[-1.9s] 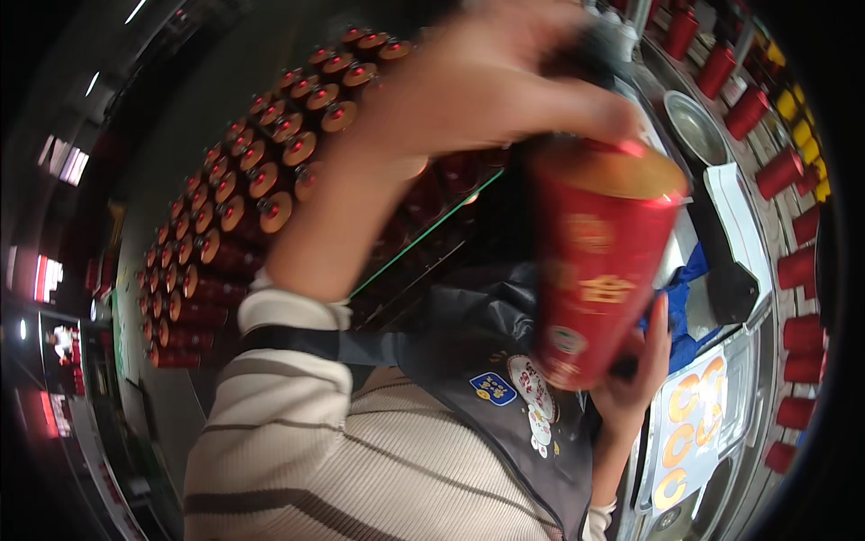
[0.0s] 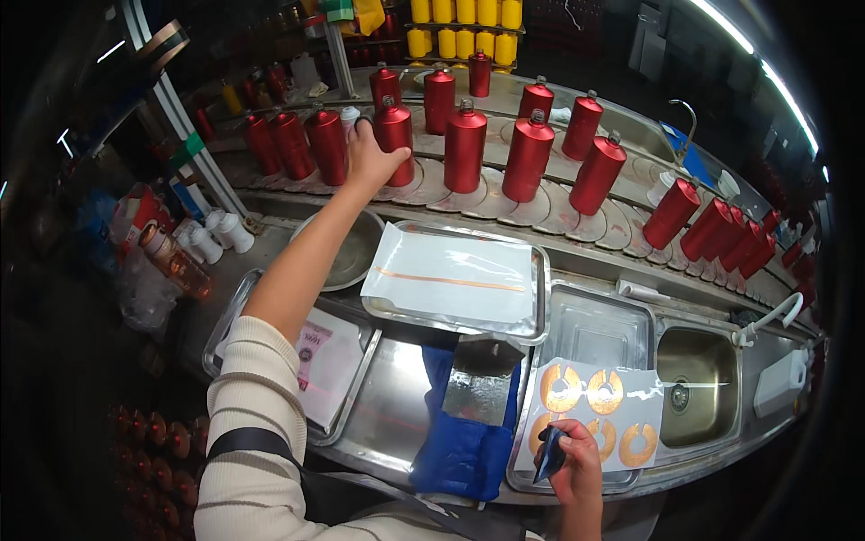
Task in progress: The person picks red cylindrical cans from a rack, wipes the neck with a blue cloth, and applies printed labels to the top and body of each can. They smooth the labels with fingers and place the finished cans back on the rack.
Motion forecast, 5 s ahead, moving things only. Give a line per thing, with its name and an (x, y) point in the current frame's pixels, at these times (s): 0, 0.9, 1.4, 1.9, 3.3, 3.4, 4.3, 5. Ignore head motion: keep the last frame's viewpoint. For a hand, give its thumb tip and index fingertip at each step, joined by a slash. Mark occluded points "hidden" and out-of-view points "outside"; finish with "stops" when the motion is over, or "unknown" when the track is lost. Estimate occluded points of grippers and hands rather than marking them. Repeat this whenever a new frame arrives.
red bottle with plain body: (393, 143) (364, 411) (396, 442) (379, 430) (368, 408) stops
small blue squeegee: (549, 453) outside outside outside (631, 480) (645, 493) outside outside
left hand: (406, 152)/(368, 127) (337, 501)/(294, 454) outside/(320, 531) outside/(294, 496) (436, 514)/(386, 451) outside/(433, 516) outside/(613, 529) outside/(629, 532)
right hand: (563, 440)/(555, 426) (430, 532)/(425, 528) outside outside/(405, 539) (650, 454)/(652, 444) (668, 473)/(671, 465) outside outside

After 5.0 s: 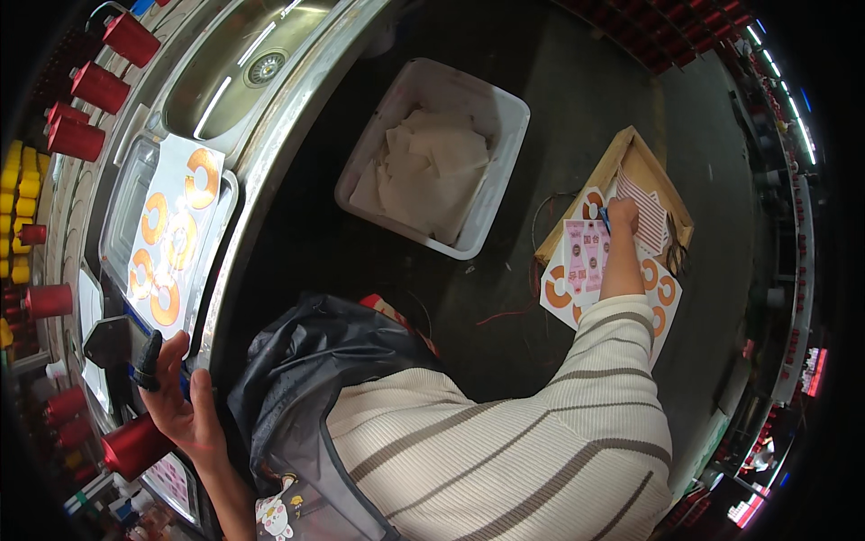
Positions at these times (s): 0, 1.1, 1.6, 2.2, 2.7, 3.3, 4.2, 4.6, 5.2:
striped decal sheet: (641, 214) (338, 254) (317, 253) (333, 242) (327, 252) (322, 254) (340, 251) stops
striped decal sheet: hidden (658, 229) (658, 229) (661, 210) (661, 210) (673, 211) (662, 207) stops
small blue squeegee: (604, 219) (460, 278) (617, 223) (625, 216) (623, 221) (624, 220) (626, 218) (623, 217) (629, 209)
left hand: (196, 374)/(156, 343) (278, 322)/(268, 291) (266, 328)/(246, 301) (285, 318)/(265, 296) (284, 326)/(263, 302) (280, 327)/(258, 304) (300, 321)/(279, 298) stops
right hand: (613, 199)/(619, 205) (476, 228)/(478, 208) (625, 206)/(634, 214) (633, 204)/(636, 209) (630, 206)/(637, 208) (647, 199)/(646, 206) (633, 205)/(640, 210) (631, 205)/(637, 208) (632, 200)/(633, 200)

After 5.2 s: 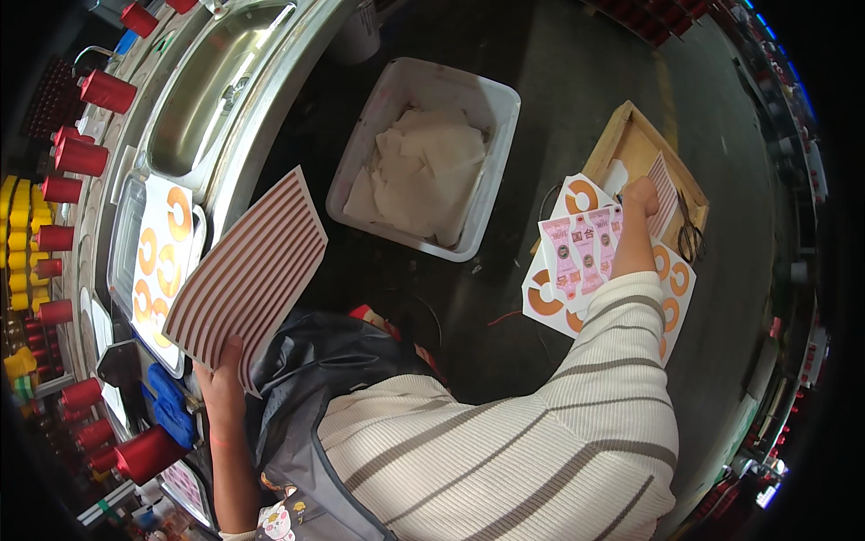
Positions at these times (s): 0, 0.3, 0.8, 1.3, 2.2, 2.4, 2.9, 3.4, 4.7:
striped decal sheet: (249, 280) (244, 280) (239, 282) (232, 274) (144, 339) (86, 373) (94, 402) (105, 421) (129, 378)
striped decal sheet: (661, 193) (668, 189) (682, 156) (691, 147) (192, 212) (211, 326) (220, 334) (215, 340) (208, 317)
small blue squeegee: (633, 197) (637, 191) (642, 182) (686, 168) (217, 327) (238, 348) (303, 343) (278, 347) (207, 419)
left hand: (231, 340)/(221, 317) (227, 340)/(217, 317) (224, 344)/(216, 319) (220, 340)/(208, 317) (189, 382)/(167, 356) (137, 399)/(132, 370) (132, 425)/(129, 392) (132, 449)/(130, 406) (161, 415)/(158, 384)
right hand: (635, 186)/(637, 186) (644, 183)/(645, 191) (663, 175)/(664, 181) (708, 175)/(703, 172) (160, 269)/(167, 266) (169, 279)/(181, 247) (261, 310)/(274, 314) (244, 310)/(251, 316) (182, 383)/(175, 374)

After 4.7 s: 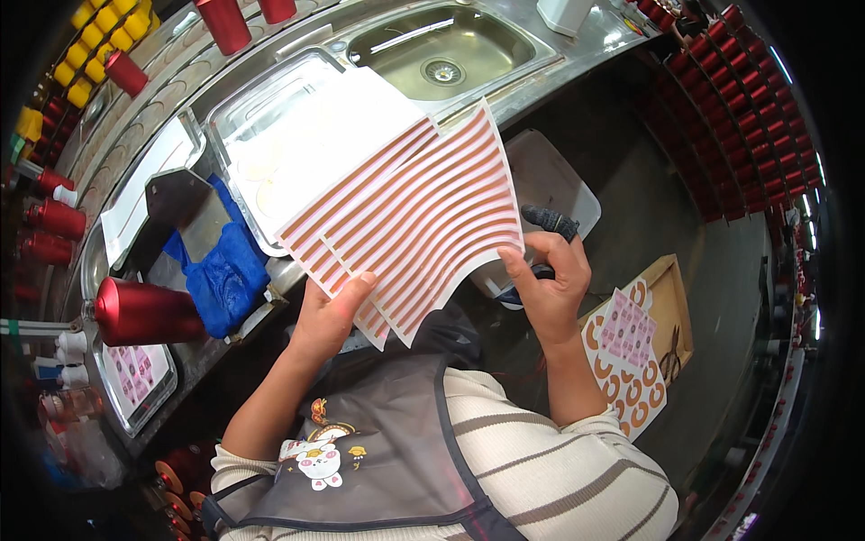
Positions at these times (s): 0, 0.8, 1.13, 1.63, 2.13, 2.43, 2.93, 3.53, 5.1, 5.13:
red bottle with plain body: (149, 312) (149, 312) (149, 312) (149, 312) (149, 312) (149, 312) (149, 312) (149, 312) (121, 307) (120, 307)
striped decal sheet: (349, 210) (370, 214) (328, 150) (206, 160) (447, 185) (544, 197) (692, 305) (658, 339) hidden hidden
striped decal sheet: (435, 223) (448, 210) (446, 167) (472, 47) (464, 31) stops
small blue squeegee: (514, 295) (527, 296) (567, 210) (540, 85) (505, 287) (581, 297) (677, 324) (580, 229) (263, 119) (260, 119)
gold ring decal: (274, 154) (274, 154) (274, 154) (274, 154) (274, 154) (274, 154) (274, 154) hidden (246, 140) (245, 140)
left hand: (368, 275)/(367, 243) (398, 298)/(404, 266) (351, 272)/(344, 233) (210, 261)/(173, 214) (396, 244)/(369, 193) (510, 248)/(486, 209) (446, 229)/(380, 152) (61, 313)/(58, 283) (122, 318)/(84, 306) (121, 319)/(85, 306)
right hand: (503, 253)/(521, 242) (523, 249)/(538, 236) (592, 153)/(583, 160) (542, 44)/(549, 55) (491, 239)/(475, 236) (577, 251)/(573, 259) (686, 315)/(682, 316) (589, 186)/(588, 177) (235, 132)/(237, 111) (234, 131)/(236, 110)

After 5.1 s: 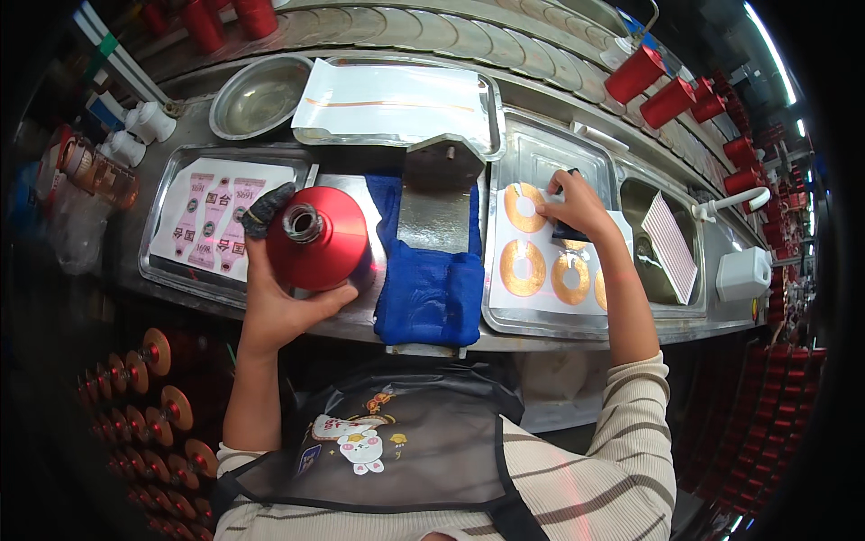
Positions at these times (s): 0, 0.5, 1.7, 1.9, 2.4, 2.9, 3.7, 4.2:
red bottle with plain body: (319, 242) (314, 256) (282, 282) (282, 282) (279, 274) (282, 271) (295, 268) (294, 261)
small blue squeegee: (569, 231) (569, 234) (388, 310) (383, 298) hidden hidden (361, 330) (367, 325)
gold ring decal: (524, 207) (539, 184) (314, 264) (304, 261) (294, 263) (298, 259) (312, 255) (307, 252)
left hand: (349, 292)/(284, 202) (330, 308)/(246, 208) (256, 296)/(218, 273) (230, 272)/(207, 243) (269, 302)/(242, 229) (267, 294)/(249, 230) unknown
right hand: (544, 211)/(556, 194) (557, 190)/(560, 187) (325, 253)/(317, 176) (335, 234)/(341, 165) (292, 287)/(323, 177) (291, 284)/(322, 180) (319, 264)/(329, 180) (324, 255)/(333, 178)

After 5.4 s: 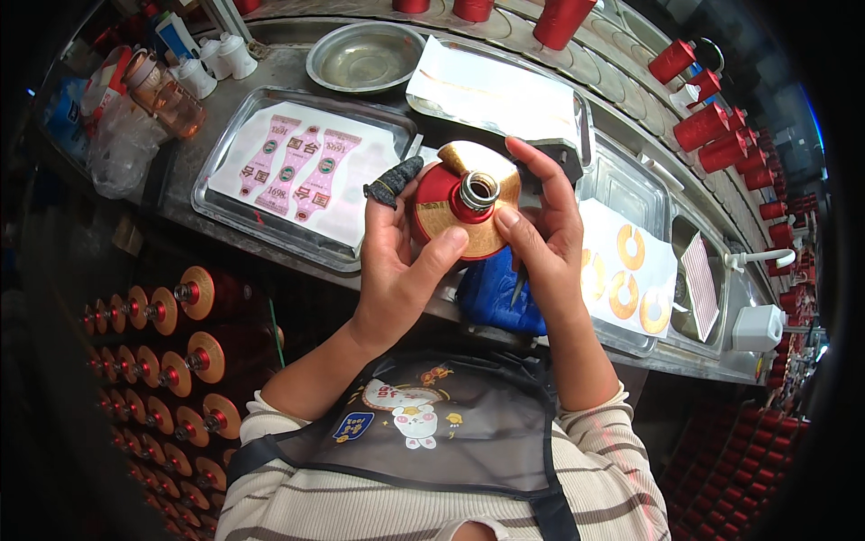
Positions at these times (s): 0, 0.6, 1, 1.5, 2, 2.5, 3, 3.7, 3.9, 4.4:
red bottle with plain body: (461, 216) (446, 220) (448, 225) (464, 235) (471, 225) (485, 247) (472, 236) (461, 223) (467, 221) (468, 211)
small blue squeegee: (519, 284) (502, 295) hidden hidden hidden hidden hidden hidden hidden hidden
gold ring decal: (469, 206) (462, 210) (461, 214) (472, 220) (475, 211) (488, 241) (477, 232) (461, 219) (467, 216) (469, 209)
left hand: (459, 230)/(425, 164) (464, 269)/(408, 177) (434, 283)/(422, 231) (465, 300)/(433, 262) (498, 294)/(496, 260) (507, 302)/(476, 182) (488, 305)/(463, 179) (474, 235)/(472, 173) (483, 231)/(481, 165) (486, 218)/(483, 156)
right hand: (499, 213)/(513, 144) (471, 231)/(501, 154) (465, 234)/(498, 159) (488, 237)/(513, 165) (511, 215)/(509, 161) (524, 221)/(531, 146) (522, 228)/(530, 149) (499, 217)/(505, 177) (497, 216)/(501, 174) (505, 222)/(502, 176)

